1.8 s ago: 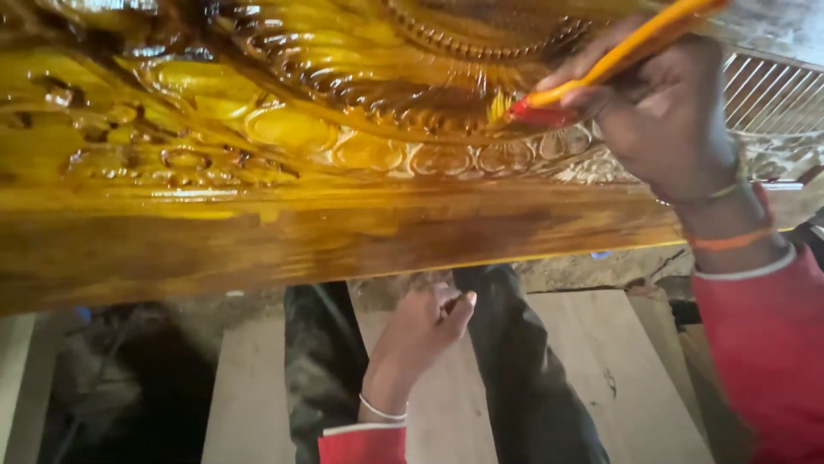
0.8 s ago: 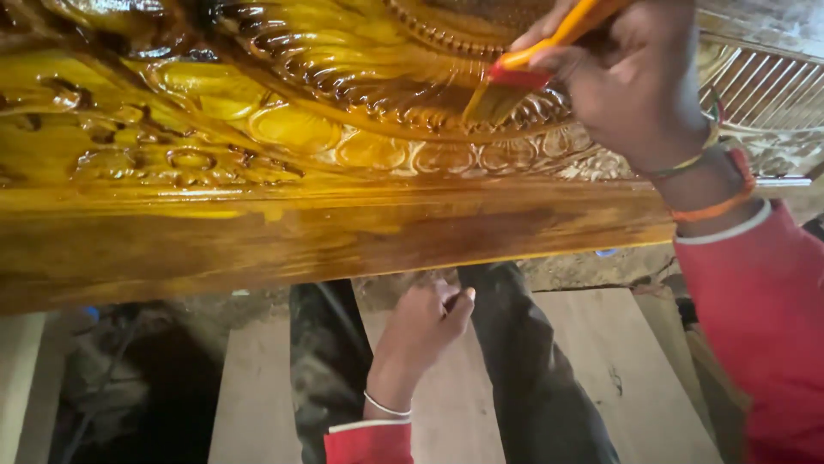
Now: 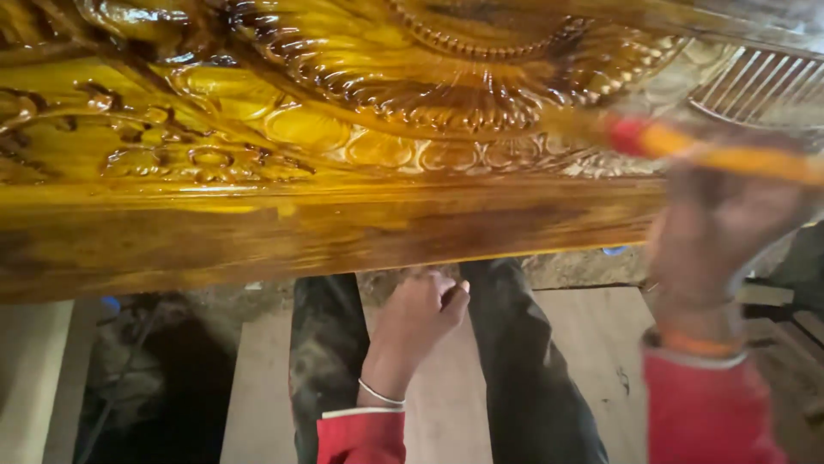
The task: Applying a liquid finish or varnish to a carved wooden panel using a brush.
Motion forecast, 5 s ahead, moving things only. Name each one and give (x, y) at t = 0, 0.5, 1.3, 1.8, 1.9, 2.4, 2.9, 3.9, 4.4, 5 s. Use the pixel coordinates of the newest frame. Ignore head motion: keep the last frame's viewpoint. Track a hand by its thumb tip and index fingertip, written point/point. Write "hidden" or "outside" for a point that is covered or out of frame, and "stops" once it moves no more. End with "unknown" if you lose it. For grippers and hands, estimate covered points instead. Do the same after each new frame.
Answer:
orange-handled paintbrush: (689, 147) (589, 193) (487, 204) (564, 169) (411, 182) (492, 83) outside hidden hidden hidden
left hand: (466, 288)/(450, 303) (468, 287)/(457, 295) (466, 291)/(458, 295) (448, 346)/(436, 366) (441, 366)/(444, 390) (459, 347)/(461, 373) (416, 325)/(428, 362) (449, 316)/(440, 311) (444, 313)/(439, 322) (425, 323)/(418, 344)
right hand: (672, 149)/(691, 146) (571, 186)/(563, 180) (459, 200)/(464, 204) (537, 174)/(545, 160) (390, 172)/(387, 161) (450, 89)/(449, 80) outside unknown

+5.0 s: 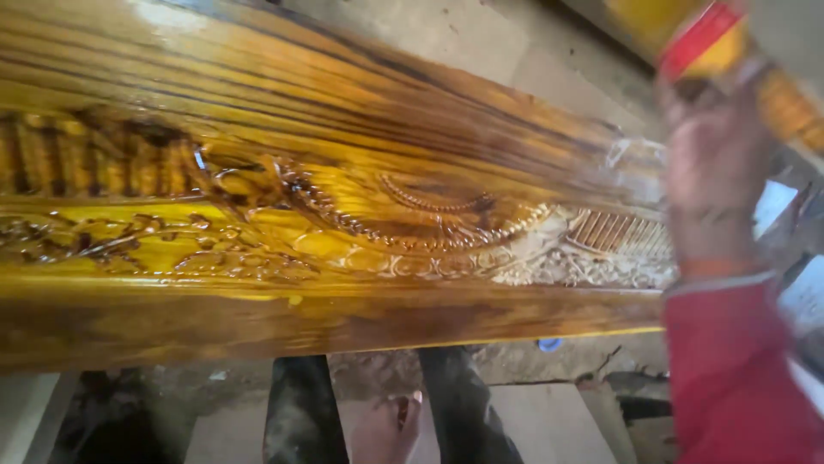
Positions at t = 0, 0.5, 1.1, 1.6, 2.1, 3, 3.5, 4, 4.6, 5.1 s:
orange-handled paintbrush: (747, 71) (559, 256) (578, 254) (633, 245) (617, 253) (580, 265) (563, 267) (491, 291) (574, 270) (563, 273)
right hand: (741, 68)/(726, 79) (558, 251)/(577, 256) (571, 244)/(580, 254) (622, 236)/(632, 244) (611, 254)/(613, 254) (560, 250)/(565, 255) (554, 255)/(564, 263) (489, 281)/(498, 284) (565, 262)/(568, 274) (558, 262)/(563, 269)

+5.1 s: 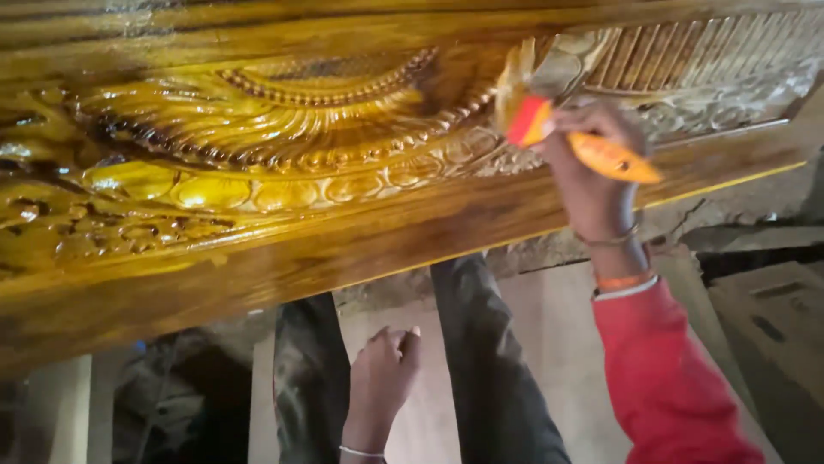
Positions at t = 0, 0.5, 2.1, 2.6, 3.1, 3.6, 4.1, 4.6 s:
orange-handled paintbrush: (569, 139) (598, 91) hidden hidden hidden (561, 152) (525, 183) (492, 222)
left hand: (415, 328)/(408, 348) (417, 327)/(410, 347) (420, 306)/(413, 315) (416, 313)/(409, 324) (406, 314)/(397, 325) (411, 227)/(410, 242) (386, 224)/(384, 230) (431, 206)/(407, 143)
right hand: (558, 123)/(568, 132) (579, 68)/(581, 82) unknown

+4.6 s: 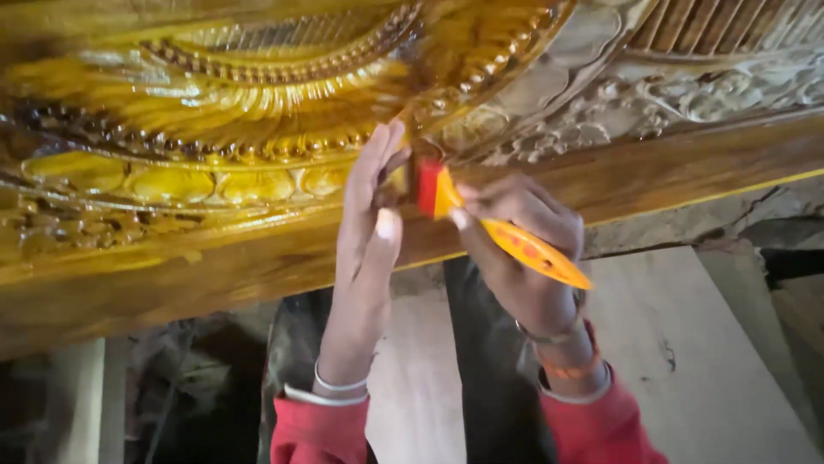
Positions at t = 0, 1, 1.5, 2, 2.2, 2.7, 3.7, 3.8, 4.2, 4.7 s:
orange-handled paintbrush: (485, 224) (579, 163) (666, 81) (629, 79) (625, 73) (580, 139) outside outside outside (563, 4)
left hand: (397, 211)/(379, 132) (306, 216)/(281, 140) (293, 214)/(263, 134) (360, 217)/(293, 154) (353, 209)/(286, 148) (340, 213)/(285, 143) (305, 218)/(235, 156) (297, 219)/(222, 159) (284, 217)/(206, 159) (279, 219)/(204, 163)
right hand: (482, 197)/(497, 202) (574, 137)/(594, 146) (640, 60)/(670, 71) (633, 47)/(648, 47) (623, 42)/(633, 39) (573, 120)/(595, 127) outside outside outside outside

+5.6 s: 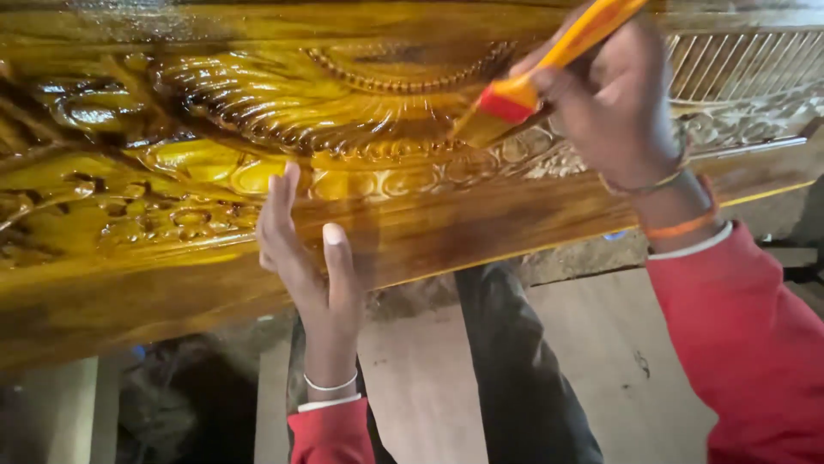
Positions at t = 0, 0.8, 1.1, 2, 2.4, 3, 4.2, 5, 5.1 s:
orange-handled paintbrush: (551, 62) (559, 51) (417, 211) (511, 168) (401, 205) (484, 119) hidden hidden hidden
left hand: (334, 217)/(274, 167) (324, 226)/(266, 180) (299, 232)/(247, 185) (269, 248)/(229, 206) (255, 250)/(214, 208) (217, 256)/(187, 215) (184, 225)/(140, 182) (189, 251)/(157, 210) (193, 254)/(160, 214)
right hand: (540, 58)/(561, 26) (549, 54)/(557, 46) (427, 195)/(439, 186) (512, 190)/(509, 189) (417, 186)/(414, 186) (467, 117)/(478, 124) unknown

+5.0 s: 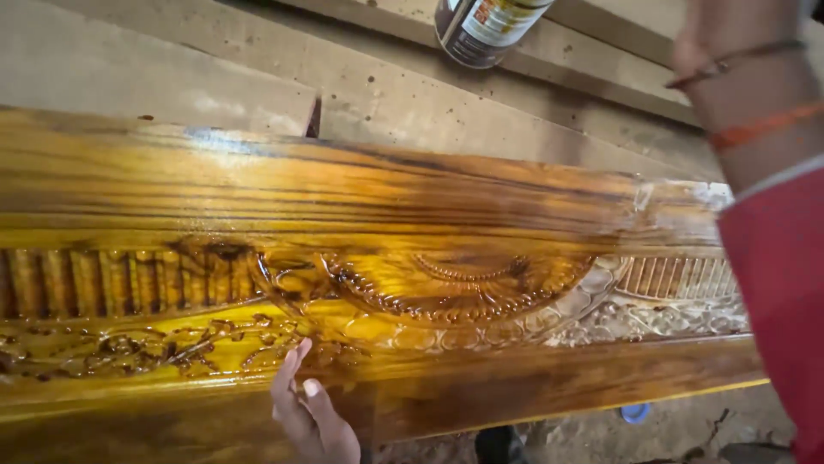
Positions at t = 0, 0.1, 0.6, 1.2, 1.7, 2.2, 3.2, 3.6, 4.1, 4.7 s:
orange-handled paintbrush: hidden hidden (591, 196) (414, 393) (403, 401) (425, 399) (390, 343) (390, 353) (356, 380) (434, 395)
left hand: (309, 380)/(294, 350) (313, 383)/(297, 353) (316, 417)/(298, 386) (351, 442)/(346, 414) (343, 452)/(339, 423) (330, 453)/(323, 426) (330, 454)/(317, 432) (326, 456)/(309, 438) stops

